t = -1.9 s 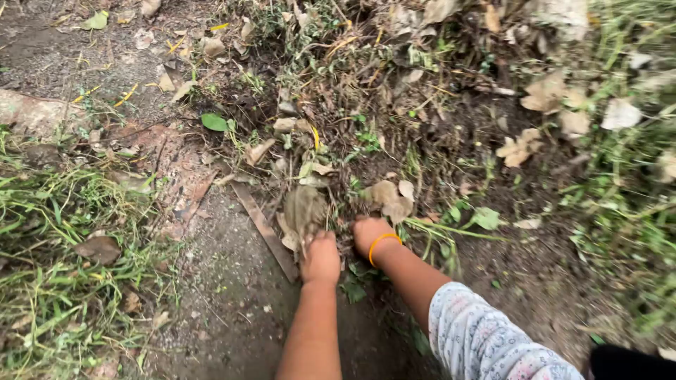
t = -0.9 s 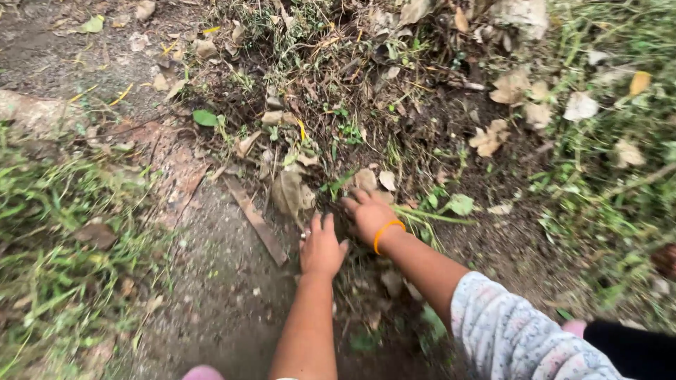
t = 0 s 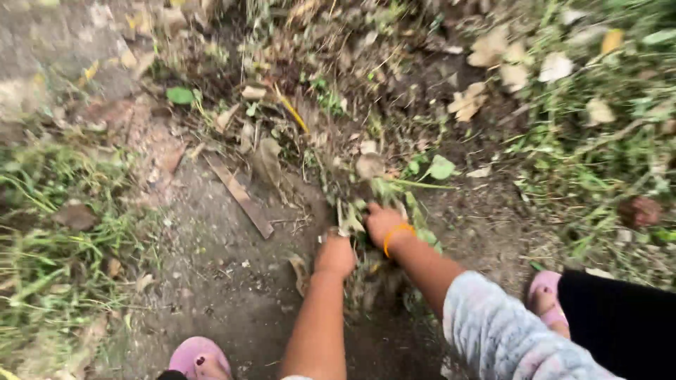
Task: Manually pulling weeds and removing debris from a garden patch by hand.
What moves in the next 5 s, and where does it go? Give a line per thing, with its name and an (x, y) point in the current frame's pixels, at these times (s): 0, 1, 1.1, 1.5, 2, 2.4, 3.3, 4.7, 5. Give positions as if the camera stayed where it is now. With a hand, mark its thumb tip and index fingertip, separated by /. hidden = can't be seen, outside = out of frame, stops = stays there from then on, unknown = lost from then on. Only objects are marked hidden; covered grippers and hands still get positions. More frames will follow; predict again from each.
bunch of weeds with a brown leaf: (354, 224) (389, 259) (384, 258) (361, 256) (385, 242) (370, 250) outside stops
bunch of pale leaves and green weeds: hidden hidden hidden hidden (336, 282) (336, 282) hidden (365, 262) (360, 277)
left hand: (345, 249)/(347, 243) (374, 278)/(368, 240) (376, 279)/(369, 249) (357, 273)/(340, 253) (377, 248)/(371, 217) (375, 257)/(366, 238) (65, 215)/(10, 232) (337, 273)/(331, 255) (362, 298)/(332, 264)
right hand: (367, 222)/(366, 221) (408, 241)/(392, 219) (403, 243)/(385, 217) (395, 255)/(376, 228) (382, 241)/(376, 226) (376, 254)/(374, 241) (117, 232)/(115, 197) (387, 242)/(378, 229) (393, 262)/(389, 221)

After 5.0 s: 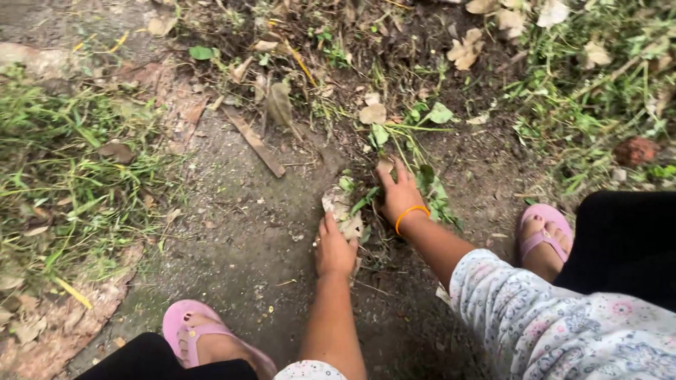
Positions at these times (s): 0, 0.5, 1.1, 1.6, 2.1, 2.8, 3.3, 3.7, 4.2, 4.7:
bunch of pale leaves and green weeds: (346, 209) (321, 212) (303, 203) (328, 213) (333, 213) (288, 195) (312, 205) (341, 181) (309, 208) outside
left hand: (354, 239)/(327, 210) (331, 226)/(307, 213) (308, 235)/(302, 220) (327, 238)/(309, 221) (333, 257)/(302, 237) (291, 217)/(262, 203) (308, 225)/(302, 222) (331, 209)/(303, 201) (318, 216)/(316, 208) (44, 103)/(33, 109)
right hand: (382, 206)/(377, 170) (343, 207)/(331, 197) (344, 198)/(320, 165) (372, 228)/(341, 203) (383, 219)/(374, 191) (315, 201)/(292, 167) (350, 188)/(338, 185) (372, 176)/(364, 167) (323, 220)/(318, 214) (79, 100)/(72, 79)

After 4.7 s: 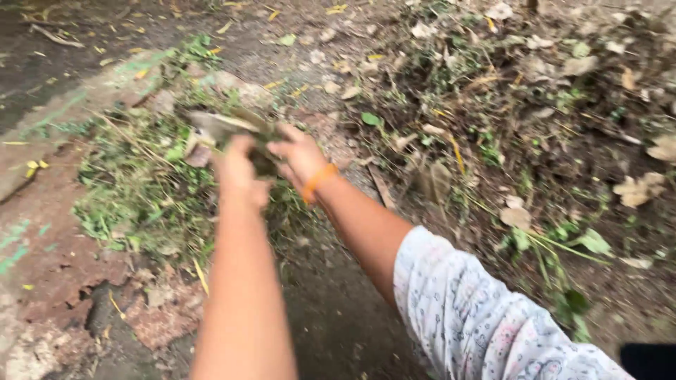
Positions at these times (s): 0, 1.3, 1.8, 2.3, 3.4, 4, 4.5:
bunch of pale leaves and green weeds: (232, 129) (141, 178) stops
bunch of dry tan leaves: hidden (453, 310) (435, 304) (431, 295) (446, 321) (426, 309) (428, 304)
left hand: (255, 148)/(243, 148) (445, 352)/(433, 304) (426, 320)/(409, 288) (434, 332)/(409, 281) (438, 342)/(418, 302) (420, 331)/(416, 306) (416, 292)/(408, 279)
right hand: (277, 150)/(276, 133) (484, 343)/(474, 303) (500, 319)/(498, 288) (438, 286)/(426, 260) (469, 338)/(453, 318) (436, 313)/(430, 308) (433, 325)/(415, 292)

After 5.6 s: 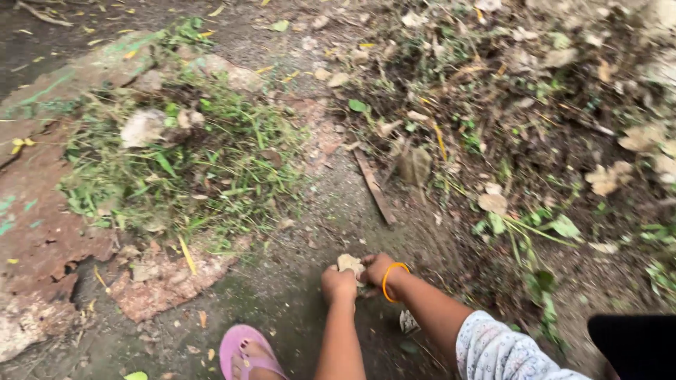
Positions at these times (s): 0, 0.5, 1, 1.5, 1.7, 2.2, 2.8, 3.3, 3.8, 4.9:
bunch of dry tan leaves: (352, 268) (162, 158) stops
handful of twigs and soil: hidden hidden hidden (437, 310) (429, 316) hidden hidden (412, 287) (435, 303) (420, 316)
left hand: (349, 270)/(347, 265) (175, 140)/(151, 139) (334, 290)/(313, 275) (427, 328)/(428, 320) (402, 314)/(402, 295) (342, 301)/(314, 277) (325, 284)/(312, 265) (411, 320)/(405, 296) (411, 325)/(403, 290) (416, 332)/(400, 288)
right hand: (356, 274)/(354, 263) (251, 120)/(259, 88) (407, 296)/(401, 269) (444, 316)/(436, 305) (443, 298)/(433, 277) (356, 294)/(347, 271) (330, 276)/(319, 259) (417, 315)/(406, 296) (454, 318)/(436, 289) (415, 318)/(414, 277)

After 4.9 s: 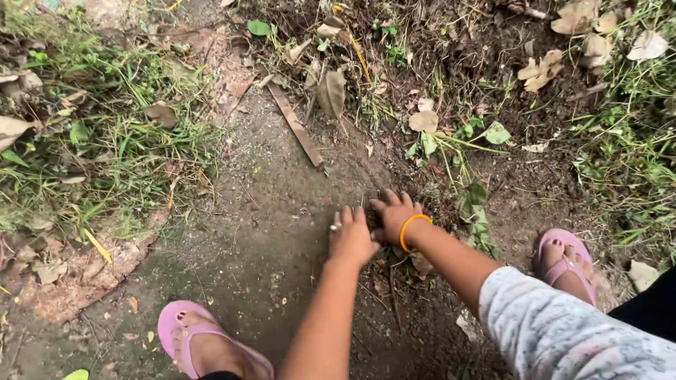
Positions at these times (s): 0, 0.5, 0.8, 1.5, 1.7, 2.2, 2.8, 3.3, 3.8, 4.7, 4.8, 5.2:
handful of twigs and soil: (377, 232) (368, 235) (370, 235) (353, 233) (355, 230) (356, 192) (278, 171) (55, 95) (55, 95) hidden hidden hidden
long leafy green weed stem: (472, 194) (472, 194) (472, 194) (472, 194) (472, 194) (472, 194) (472, 194) (472, 194) (472, 194) (442, 180) (430, 175) (430, 166)
left hand: (375, 247)/(356, 209) (365, 249)/(359, 229) (360, 245)/(349, 222) (346, 247)/(340, 241) (350, 233)/(349, 233) (350, 186)/(353, 174) (261, 154)/(274, 147) (195, 144)/(169, 148) (368, 232)/(352, 211) (383, 221)/(373, 204) (375, 214)/(368, 199) (376, 213)/(370, 207)
right hand: (374, 235)/(370, 197) (376, 239)/(372, 235) (377, 229)/(368, 206) (362, 245)/(351, 228) (362, 237)/(359, 235) (359, 184)/(355, 170) (275, 154)/(269, 148) (299, 146)/(292, 130) (417, 221)/(412, 195) (418, 202)/(419, 179) (399, 204)/(399, 180) (427, 180)/(431, 173)

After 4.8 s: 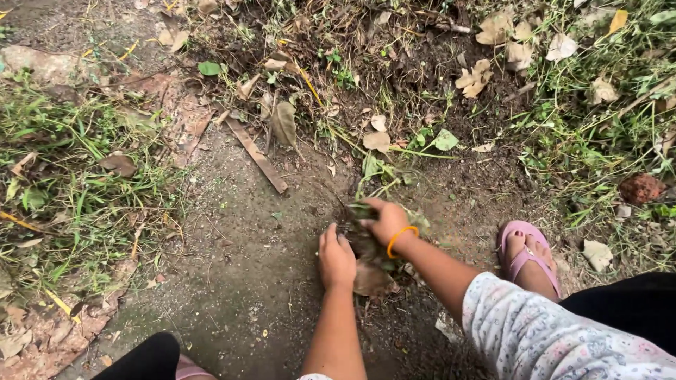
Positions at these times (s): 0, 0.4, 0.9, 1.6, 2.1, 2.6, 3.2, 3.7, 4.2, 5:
handful of soil and small weeds: (359, 234) (361, 231) (381, 234) (347, 227) (356, 223) (362, 228) (361, 242) (345, 227) (333, 234) (292, 258)
long leafy green weed stem: (382, 195) (383, 186) (440, 191) (427, 205) stops
left hand: (343, 238)/(334, 223) (345, 235)/(338, 230) (350, 231)/(333, 218) (323, 233)/(315, 217) (353, 235)/(354, 234) (349, 239)/(351, 237) (352, 241)/(354, 236) (341, 228)/(337, 215) (332, 226)/(331, 220) (285, 256)/(288, 254)
right hand: (364, 224)/(362, 201) (388, 198)/(391, 190) (417, 221)/(416, 203) (370, 215)/(367, 196) (375, 229)/(369, 225) (379, 237)/(369, 232) (370, 241)/(359, 236) (347, 232)/(338, 215) (333, 234)/(325, 211) (288, 274)/(283, 263)

